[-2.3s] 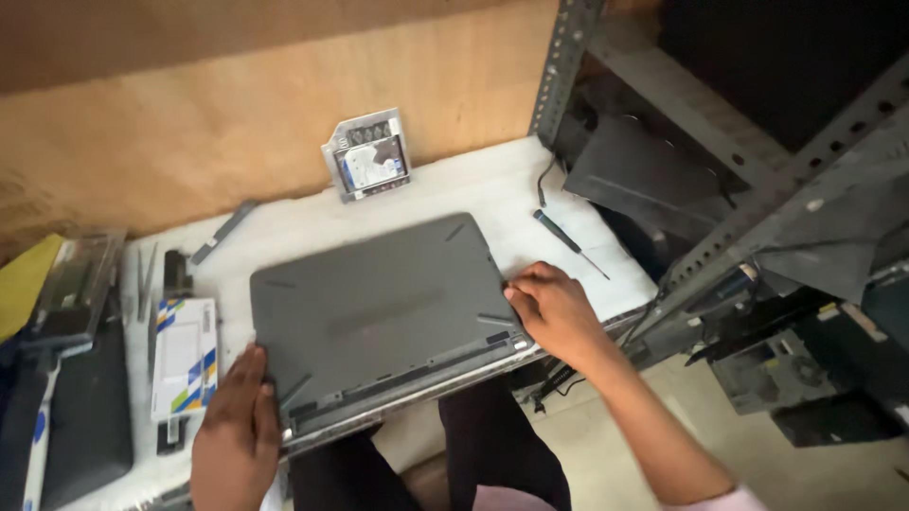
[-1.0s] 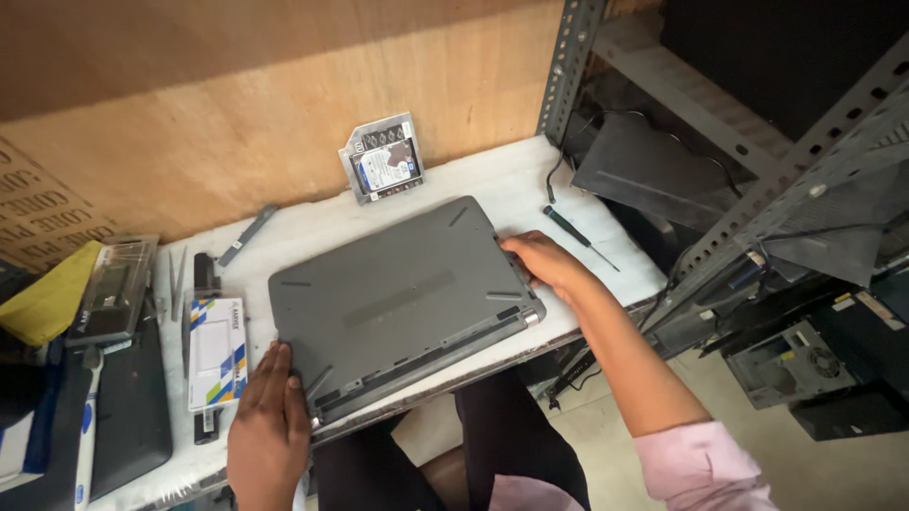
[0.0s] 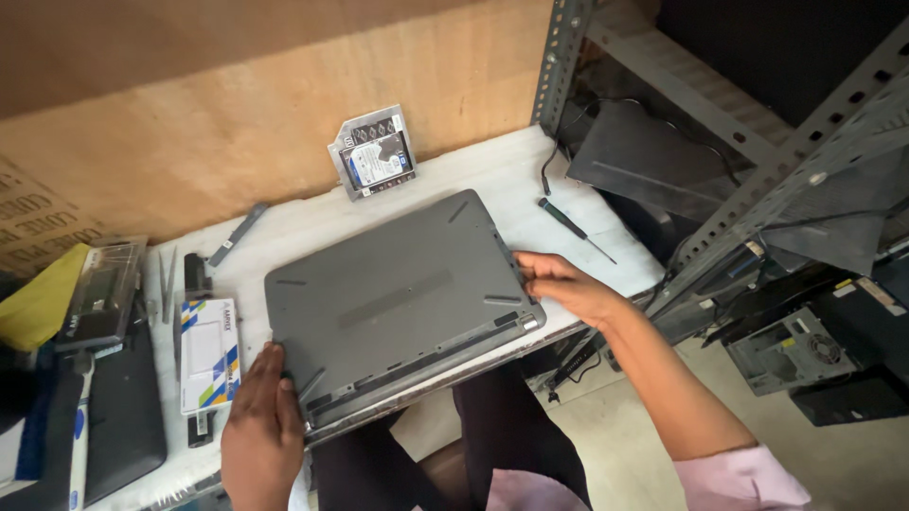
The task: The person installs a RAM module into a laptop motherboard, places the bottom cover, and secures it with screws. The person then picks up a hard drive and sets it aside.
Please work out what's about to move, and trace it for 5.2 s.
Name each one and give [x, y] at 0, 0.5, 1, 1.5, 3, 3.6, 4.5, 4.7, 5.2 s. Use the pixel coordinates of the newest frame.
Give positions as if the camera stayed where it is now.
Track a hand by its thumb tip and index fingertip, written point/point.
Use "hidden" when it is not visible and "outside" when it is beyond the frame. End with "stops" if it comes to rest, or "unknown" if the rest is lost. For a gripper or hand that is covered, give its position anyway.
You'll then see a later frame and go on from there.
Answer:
gray laptop: [401, 308] [402, 310] [373, 228] [417, 244] [423, 322] [431, 309] [443, 299] stops
left hand: [280, 382]/[275, 347] [286, 385]/[277, 349] [261, 325]/[206, 298] [358, 285]/[305, 243] [397, 383]/[324, 381] [402, 386]/[344, 387] [397, 376]/[396, 352] [397, 379]/[396, 355] [386, 368]/[386, 349]
right hand: [526, 292]/[491, 265] [497, 285]/[499, 273] [482, 252]/[486, 173] [455, 279]/[445, 241] [346, 401]/[353, 372] [358, 380]/[359, 361] [399, 392]/[398, 342] [396, 391]/[399, 343] [466, 355]/[482, 300]

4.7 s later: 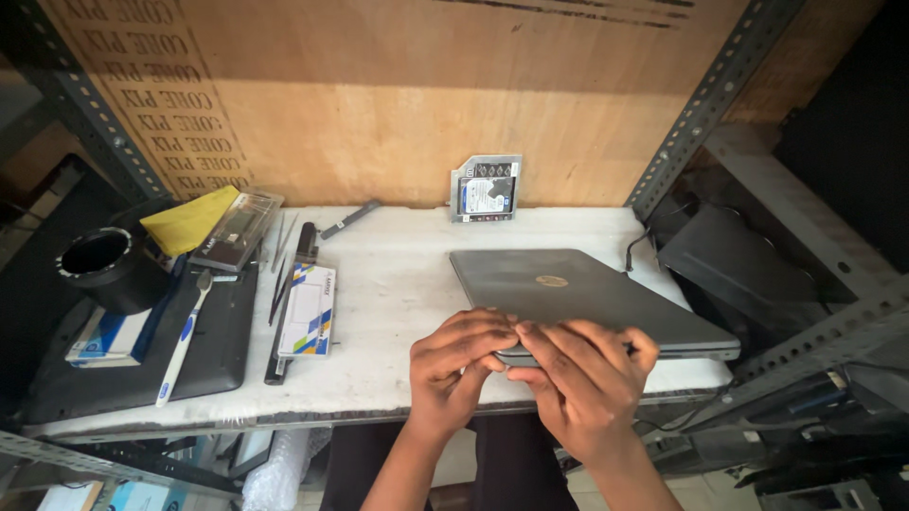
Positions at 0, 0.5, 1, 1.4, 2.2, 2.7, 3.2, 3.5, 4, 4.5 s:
gray laptop: [575, 301] [569, 303] [584, 297] [581, 294] [598, 290] [599, 292] [590, 290] [595, 290] [594, 288] [601, 286]
left hand: [509, 357]/[512, 338] [504, 344]/[508, 329] [506, 342]/[509, 319] [504, 338]/[506, 319] [498, 322]/[502, 309] [506, 327]/[506, 310] [505, 324]/[507, 308] [508, 324]/[509, 307] [507, 317]/[508, 303] [512, 316]/[511, 301]
right hand: [509, 365]/[525, 326] [572, 357]/[599, 315] [583, 343]/[609, 316] [621, 327]/[602, 319] [674, 318]/[676, 310] [644, 318]/[647, 313] [674, 318]/[660, 302] [669, 315]/[666, 301] [696, 318]/[693, 288] [724, 315]/[716, 296]

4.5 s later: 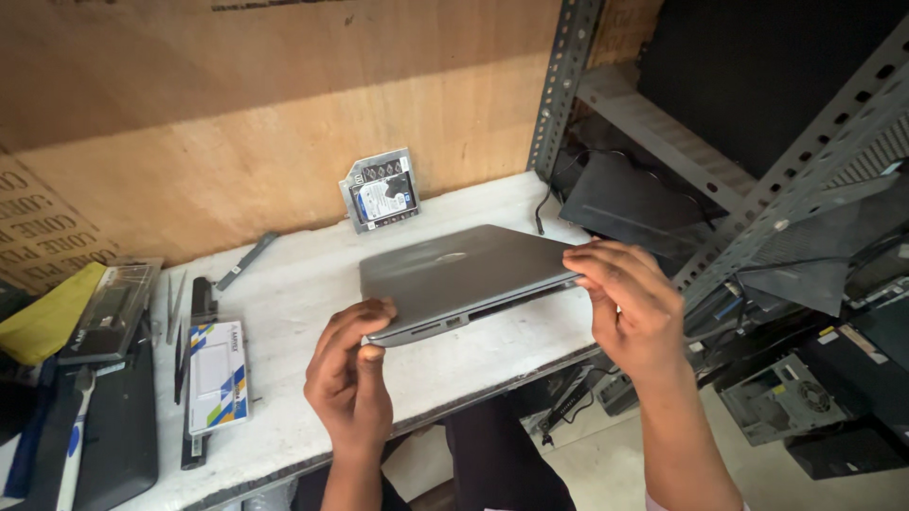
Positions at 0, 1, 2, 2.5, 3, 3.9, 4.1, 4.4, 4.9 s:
gray laptop: [469, 278] [472, 274] [380, 319] [408, 303] [398, 317] [414, 298] [411, 304] [408, 305] [406, 276]
left hand: [381, 338]/[386, 319] [372, 331]/[377, 312] [255, 403]/[250, 372] [332, 403]/[286, 344] [346, 383]/[298, 354] [308, 345]/[266, 322] [309, 348]/[263, 326] [301, 351]/[255, 330] [324, 317]/[295, 296]
right hand: [593, 272]/[577, 258] [599, 275]/[583, 247] [407, 410]/[394, 340] [305, 403]/[302, 347] [395, 347]/[399, 307] [534, 283]/[542, 247] [538, 287]/[545, 249] [561, 278]/[548, 246] [503, 275]/[504, 223]

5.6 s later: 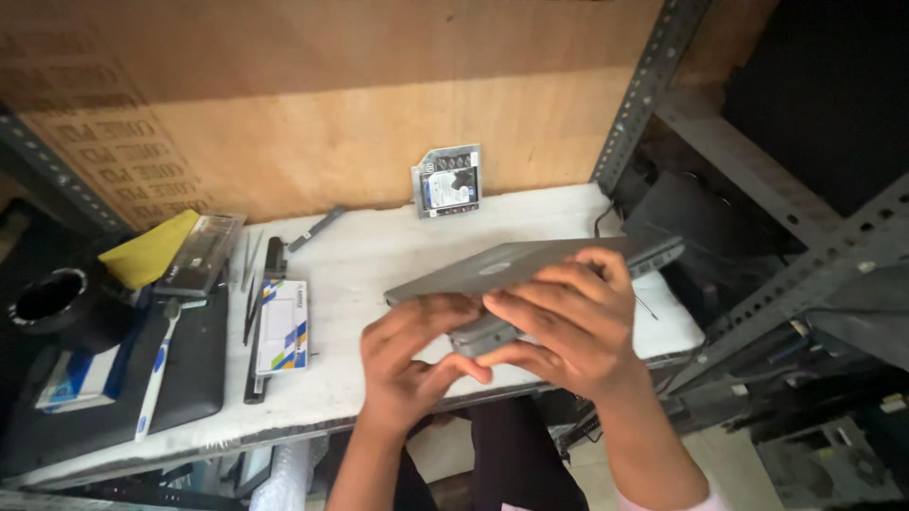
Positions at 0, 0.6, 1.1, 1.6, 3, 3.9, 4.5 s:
gray laptop: [518, 277] [475, 283] [477, 279] [486, 274] [464, 257] [475, 283] [497, 265]
left hand: [497, 368]/[468, 306] [472, 350]/[420, 309] [461, 325]/[418, 296] [456, 308]/[403, 281] [364, 269]/[340, 244] [386, 299]/[375, 279] [372, 290]/[356, 299]
right hand: [476, 356]/[489, 293] [489, 327]/[502, 284] [547, 309]/[571, 263] [588, 279]/[577, 241] [567, 259]/[581, 235] [564, 285]/[582, 256] [625, 264]/[609, 237]

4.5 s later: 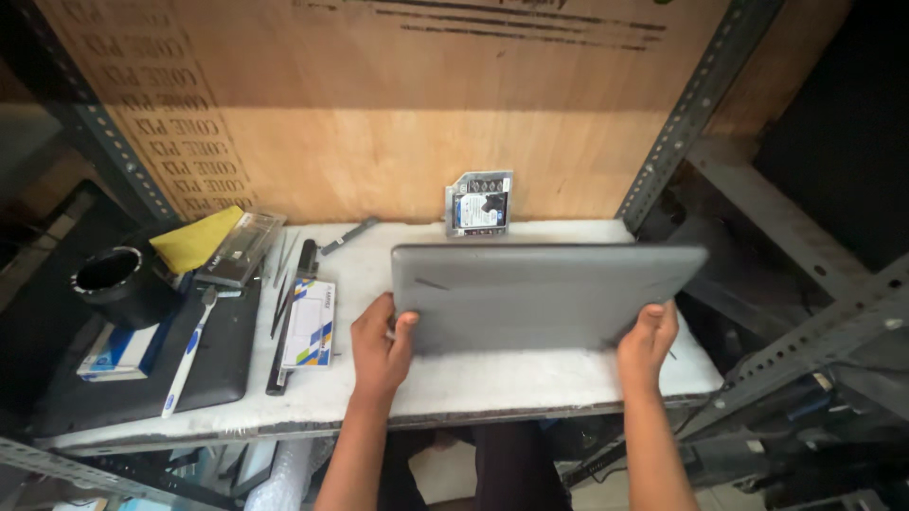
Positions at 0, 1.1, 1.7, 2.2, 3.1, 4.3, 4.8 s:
gray laptop: [533, 298] [472, 339] stops
hard drive in metal caddy: [480, 204] [484, 218] [624, 316] [663, 314] [630, 304] [606, 327] [603, 325]
left hand: [416, 306]/[398, 313] [370, 307]/[362, 322] stops
right hand: [655, 311]/[640, 285] [497, 227]/[496, 225] [653, 315]/[650, 304] [665, 336]/[672, 314] [653, 330]/[660, 317] [633, 327]/[638, 308] [627, 319]/[628, 306]

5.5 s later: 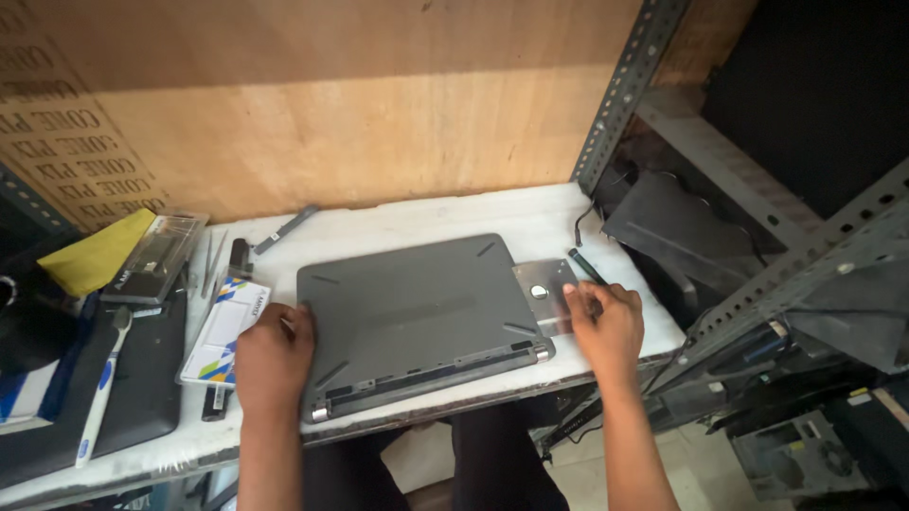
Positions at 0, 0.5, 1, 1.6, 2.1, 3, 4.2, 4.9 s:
green and black screwdriver: [589, 271] [589, 271] [589, 271] [589, 271] [589, 271] [542, 282] [501, 220] [504, 230]
white RAM package with blue and yellow stripes: [227, 332] [227, 332] [227, 332] [227, 332] [227, 332] [227, 332] [182, 338] [195, 333]
left hand: [302, 307]/[295, 319] [299, 309]/[294, 322] [301, 307]/[297, 324] [305, 307]/[299, 328] [305, 307]/[299, 333] [274, 324]/[276, 333] [243, 386]/[237, 386] [260, 370]/[259, 377]
right hand: [566, 290]/[581, 288] [569, 298]/[569, 295] [561, 307]/[555, 298] [542, 308]/[530, 308] [515, 313]/[526, 312] [577, 285]/[576, 271] [536, 216]/[581, 181] [519, 229]/[539, 187]

